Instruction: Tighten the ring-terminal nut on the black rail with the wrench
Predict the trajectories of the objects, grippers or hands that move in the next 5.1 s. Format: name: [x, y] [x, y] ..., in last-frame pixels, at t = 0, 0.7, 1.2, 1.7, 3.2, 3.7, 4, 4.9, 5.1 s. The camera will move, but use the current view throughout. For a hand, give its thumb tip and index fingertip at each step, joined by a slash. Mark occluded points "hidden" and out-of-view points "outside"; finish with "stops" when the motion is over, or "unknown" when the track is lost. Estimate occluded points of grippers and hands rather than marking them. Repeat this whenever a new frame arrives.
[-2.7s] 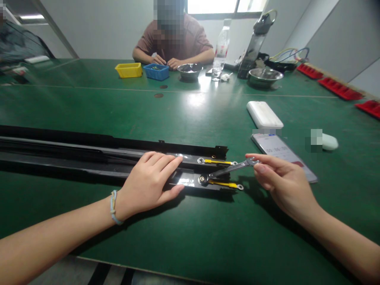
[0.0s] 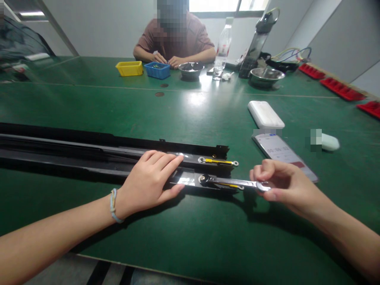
silver combination wrench: [235, 183] [230, 171] [236, 181] [233, 171] [237, 177] [234, 173] [235, 173] [235, 174] [237, 176]
right hand: [262, 194]/[264, 183] [254, 167]/[251, 158] [264, 193]/[267, 183] [257, 169]/[254, 160] [260, 181]/[263, 175] [256, 172]/[252, 164] [255, 173]/[252, 165] [256, 176]/[257, 169] [256, 182]/[259, 174]

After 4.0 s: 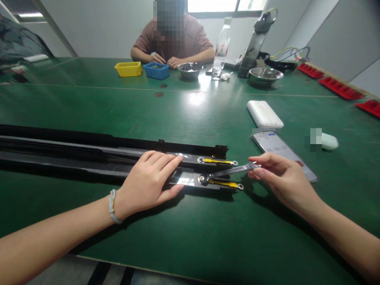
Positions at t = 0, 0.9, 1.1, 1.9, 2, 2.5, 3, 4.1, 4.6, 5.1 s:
silver combination wrench: [231, 171] [231, 172] [233, 174] [233, 172] [232, 172] [237, 177] [234, 171] [233, 171] [237, 177] [233, 173]
left hand: [182, 183]/[182, 159] [184, 183]/[183, 159] [185, 180]/[184, 157] [187, 182]/[186, 158] [185, 182]/[185, 159] [190, 178]/[189, 156] [188, 181]/[188, 159] [187, 182]/[187, 159] [190, 177]/[189, 155] [186, 183]/[185, 159]
right hand: [250, 171]/[248, 162] [251, 174]/[253, 167] [251, 179]/[254, 171] [252, 174]/[254, 166] [252, 174]/[253, 166] [253, 189]/[261, 179] [252, 174]/[253, 165] [251, 173]/[254, 166] [253, 188]/[262, 179] [251, 177]/[258, 169]

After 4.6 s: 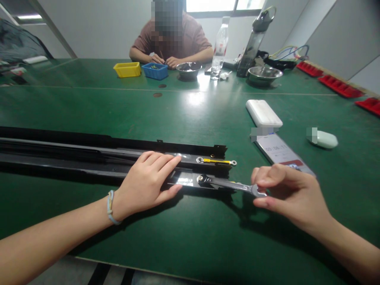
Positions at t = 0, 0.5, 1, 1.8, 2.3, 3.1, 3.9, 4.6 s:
silver combination wrench: [232, 185] [229, 180] [230, 180] [231, 194] [229, 188] [228, 189] [229, 185] [227, 178]
left hand: [180, 184]/[180, 158] [175, 191]/[175, 163] [176, 191]/[176, 164] [174, 195]/[175, 166] [174, 193]/[175, 165] [174, 188]/[175, 162] [174, 192]/[174, 164] [176, 194]/[176, 167]
right hand: [251, 199]/[261, 189] [248, 186]/[257, 176] [249, 186]/[259, 177] [258, 214]/[271, 200] [254, 204]/[265, 192] [249, 208]/[261, 200] [250, 196]/[262, 187] [248, 178]/[251, 171]

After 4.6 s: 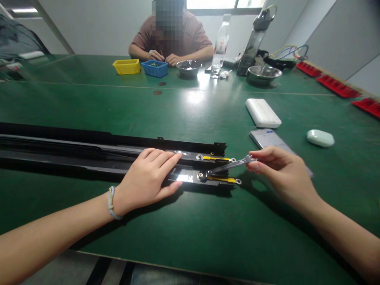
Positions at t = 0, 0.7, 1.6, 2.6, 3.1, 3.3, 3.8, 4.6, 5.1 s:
silver combination wrench: [227, 166] [231, 171] [232, 173] [232, 178] [229, 168] [228, 167] [233, 176] [229, 168] [232, 175]
left hand: [180, 181]/[180, 156] [181, 177]/[181, 153] [184, 173]/[183, 151] [182, 179]/[182, 155] [181, 181]/[181, 157] [181, 182]/[182, 157] [184, 177]/[183, 155] [181, 182]/[182, 157] [183, 178]/[183, 154]
right hand: [246, 165]/[250, 159] [251, 179]/[261, 172] [249, 188]/[260, 176] [254, 192]/[268, 181] [248, 171]/[256, 165] [247, 166]/[251, 161] [255, 189]/[267, 179] [251, 169]/[254, 163] [253, 188]/[265, 177]

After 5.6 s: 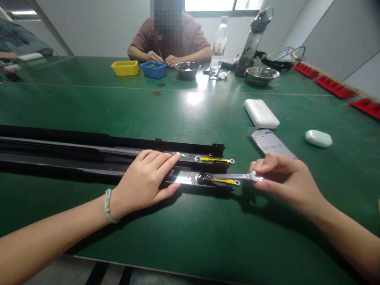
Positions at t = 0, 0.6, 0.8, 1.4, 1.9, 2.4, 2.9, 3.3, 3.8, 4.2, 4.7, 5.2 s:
right hand: [251, 186]/[262, 177] [250, 178]/[258, 170] [253, 190]/[263, 181] [251, 184]/[261, 175] [250, 172]/[253, 165] [251, 198]/[267, 190] [250, 172]/[252, 165] [248, 169]/[249, 162] [251, 195]/[265, 189] [251, 182]/[260, 177] [248, 171]/[251, 165] [249, 199]/[266, 190]

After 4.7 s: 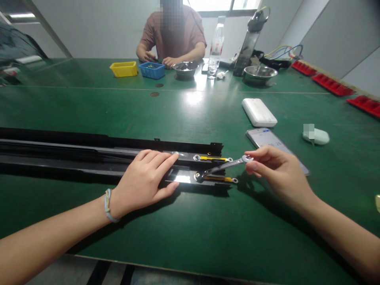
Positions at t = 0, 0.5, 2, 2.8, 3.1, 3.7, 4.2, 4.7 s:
silver combination wrench: [224, 166] [227, 177] [226, 172] [224, 165] [226, 165] [227, 174] [225, 165] [227, 171]
right hand: [243, 165]/[246, 160] [243, 192]/[260, 183] [243, 180]/[254, 172] [239, 163]/[245, 158] [240, 167]/[247, 159] [245, 185]/[256, 173] [242, 164]/[245, 158] [244, 176]/[255, 170]

